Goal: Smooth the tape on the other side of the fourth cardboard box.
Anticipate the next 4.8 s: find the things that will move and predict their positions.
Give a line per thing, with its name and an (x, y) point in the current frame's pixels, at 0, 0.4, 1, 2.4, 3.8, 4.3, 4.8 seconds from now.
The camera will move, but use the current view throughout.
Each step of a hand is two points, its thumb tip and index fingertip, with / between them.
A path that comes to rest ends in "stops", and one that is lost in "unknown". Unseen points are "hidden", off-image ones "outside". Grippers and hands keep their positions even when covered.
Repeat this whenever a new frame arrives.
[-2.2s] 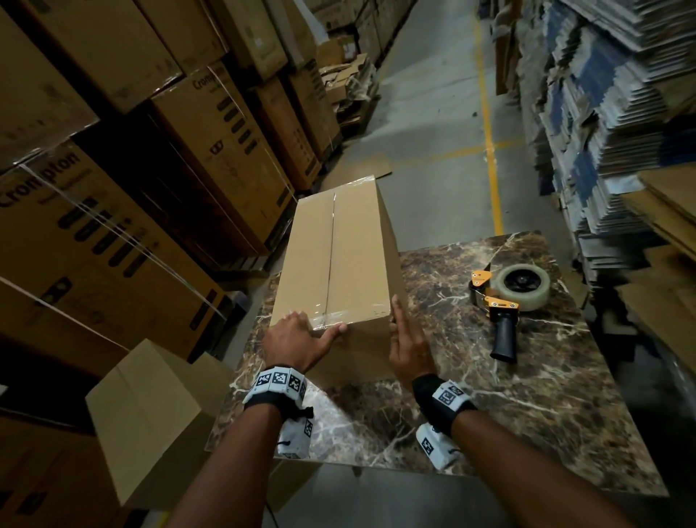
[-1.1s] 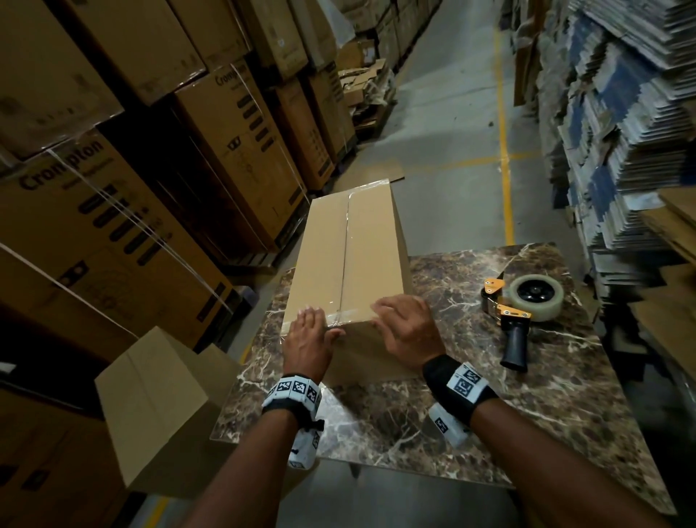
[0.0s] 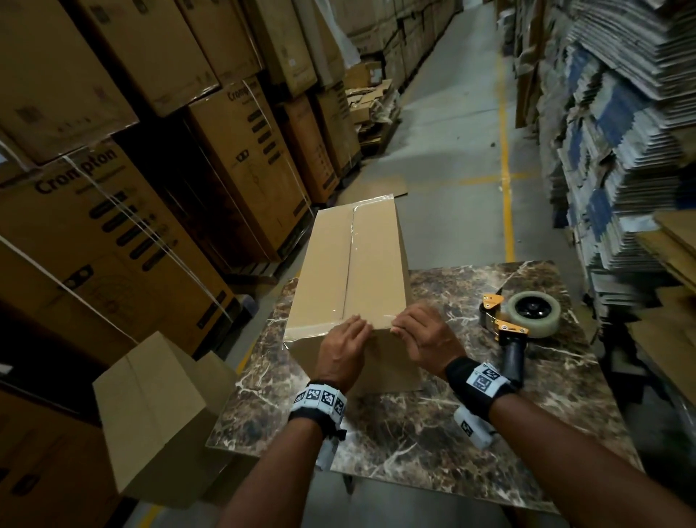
taped brown cardboard box: (351, 285) (347, 287) (348, 288) (346, 288) (342, 295) (342, 297) (337, 310)
left hand: (357, 349)/(369, 332) (287, 350)/(295, 338) (289, 347)/(285, 341) (289, 333)/(288, 341) (287, 333)/(286, 340) (290, 336)/(282, 335) (271, 340)/(273, 348)
right hand: (397, 326)/(398, 323) (395, 325)/(397, 322) (398, 326)/(399, 324) (326, 340)/(324, 330) (398, 321)/(398, 316) (397, 309)/(407, 318) (400, 322)/(414, 336)

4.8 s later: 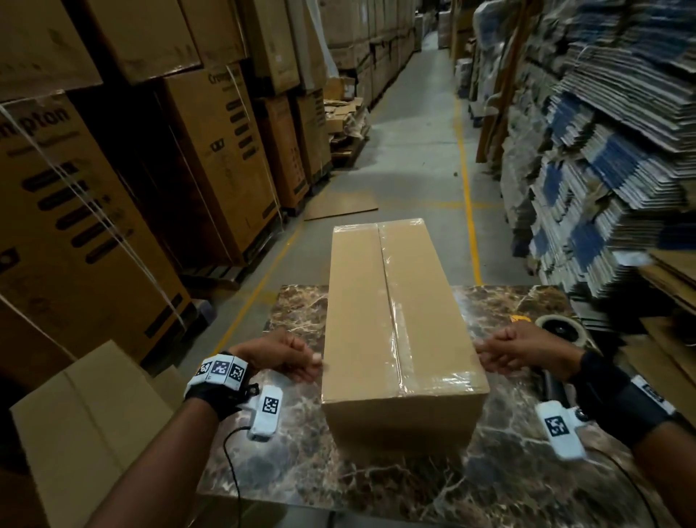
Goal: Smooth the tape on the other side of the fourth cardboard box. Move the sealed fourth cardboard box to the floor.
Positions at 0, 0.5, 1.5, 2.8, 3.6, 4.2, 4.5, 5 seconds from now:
taped brown cardboard box: (397, 327) (393, 325) (396, 350) (341, 521) outside outside outside outside
left hand: (315, 359)/(314, 368) (319, 268)/(318, 282) (354, 314)/(346, 333) outside unknown
right hand: (476, 343)/(485, 359) (441, 259)/(440, 277) (425, 304)/(428, 336) (416, 496)/(405, 497) outside unknown

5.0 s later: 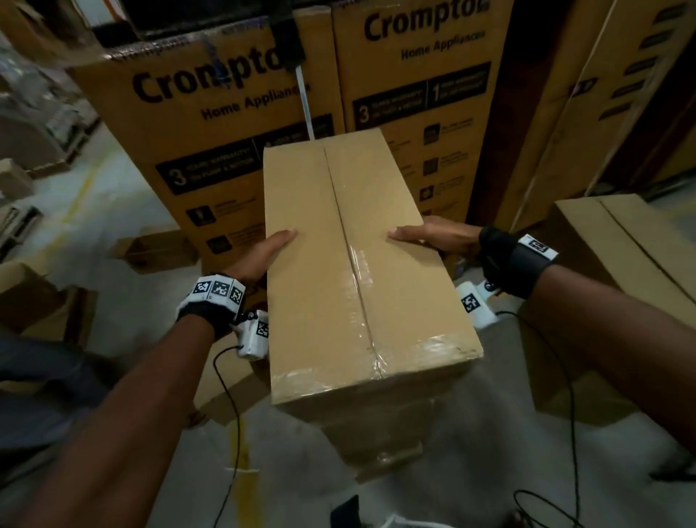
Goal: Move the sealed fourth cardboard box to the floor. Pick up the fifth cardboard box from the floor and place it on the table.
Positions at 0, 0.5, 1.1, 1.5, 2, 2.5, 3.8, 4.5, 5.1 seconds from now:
taped brown cardboard box: (357, 270) (360, 288) (360, 291) (352, 281) (352, 281) (352, 281) (352, 281) (352, 281) hidden
plain brown cardboard box: (629, 256) (629, 256) (629, 256) (629, 256) (629, 256) (629, 256) (650, 262) outside outside
left hand: (293, 230)/(305, 243) (299, 244)/(307, 256) (309, 251)/(301, 285) (338, 218)/(322, 239) (604, 235)/(582, 254) (663, 262)/(650, 275) (579, 267)/(585, 252) (655, 153)/(631, 164) outside
right hand: (386, 231)/(394, 246) (377, 250)/(385, 265) (384, 251)/(393, 267) (434, 253)/(431, 256) (693, 261)/(679, 275) outside (680, 228)/(672, 259) outside outside

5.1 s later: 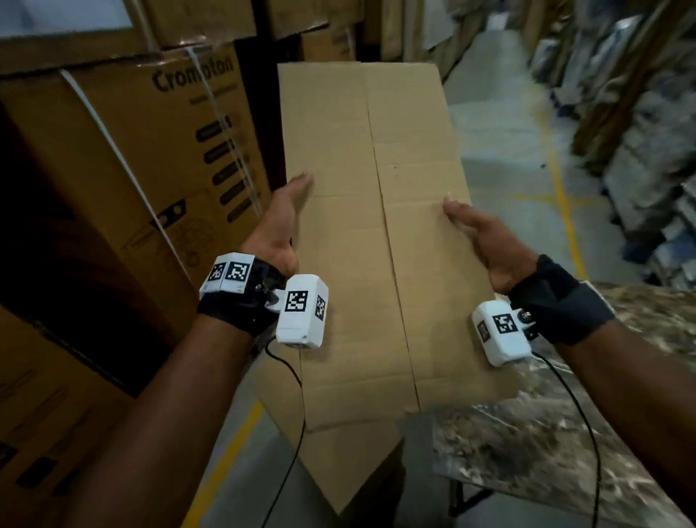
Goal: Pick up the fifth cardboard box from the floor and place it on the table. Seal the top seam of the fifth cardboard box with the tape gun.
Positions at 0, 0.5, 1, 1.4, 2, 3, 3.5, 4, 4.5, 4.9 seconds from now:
plain brown cardboard box: (386, 240) (681, 353) outside outside (693, 310) outside outside outside outside outside
left hand: (316, 178)/(319, 182) (604, 244)/(605, 265) outside (679, 280)/(682, 303) (649, 258)/(623, 281) outside/(648, 341) outside/(692, 379) outside outside outside
right hand: (449, 201)/(430, 215) outside outside outside outside outside outside outside unknown

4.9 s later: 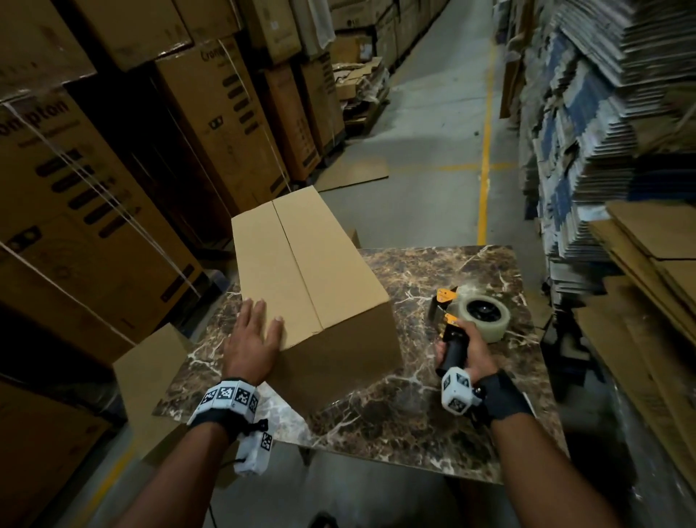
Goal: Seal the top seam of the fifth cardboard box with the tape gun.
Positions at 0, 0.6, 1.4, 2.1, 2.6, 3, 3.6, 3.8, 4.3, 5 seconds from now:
plain brown cardboard box: (310, 288) (329, 291) (336, 293) (334, 295) (337, 303) (340, 297) stops
orange tape gun with clear tape roll: (465, 318) (501, 288) (474, 212) (435, 218) (416, 243) (346, 217) (281, 197) (280, 190) (282, 175) (282, 186)
left hand: (279, 317)/(262, 300) (323, 319)/(284, 304) (304, 291)/(299, 263) (304, 291)/(301, 271) (328, 305)/(311, 284) (294, 263)/(296, 280) (233, 201)/(253, 212) (237, 200)/(249, 201) (242, 204)/(248, 201) (246, 206)/(252, 207)
right hand: (454, 320)/(442, 341) (509, 304)/(455, 322) (462, 237)/(417, 249) (432, 236)/(402, 266) (423, 253)/(397, 295) (343, 218)/(342, 264) (280, 189)/(271, 235) (280, 181)/(270, 228) (281, 165)/(270, 212) (282, 173)/(283, 217)

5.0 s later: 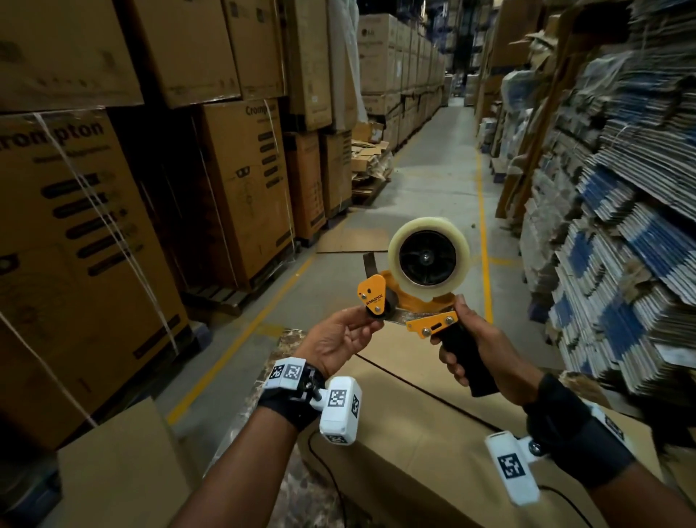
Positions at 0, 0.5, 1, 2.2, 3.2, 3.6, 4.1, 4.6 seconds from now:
plain brown cardboard box: (446, 425) (446, 425) (446, 425) (443, 436) (453, 447) (449, 445) (453, 437) (450, 449)
orange tape gun with clear tape roll: (422, 296) (417, 312) (413, 337) (396, 355) (398, 354) (396, 357) (443, 378) (502, 404)
left hand: (367, 309)/(373, 311) (344, 318)/(340, 305) (329, 326)/(320, 313) (336, 329)/(329, 321) (345, 334)/(339, 339) (345, 334)/(338, 342) (339, 327)/(332, 340) (349, 346)/(333, 350)
right hand: (459, 294)/(435, 342) (451, 311)/(433, 357) (444, 335)/(439, 380) (432, 359)/(437, 393) (433, 357)/(436, 399) (431, 355)/(441, 400) (487, 384)/(503, 430) (555, 414)/(572, 465)

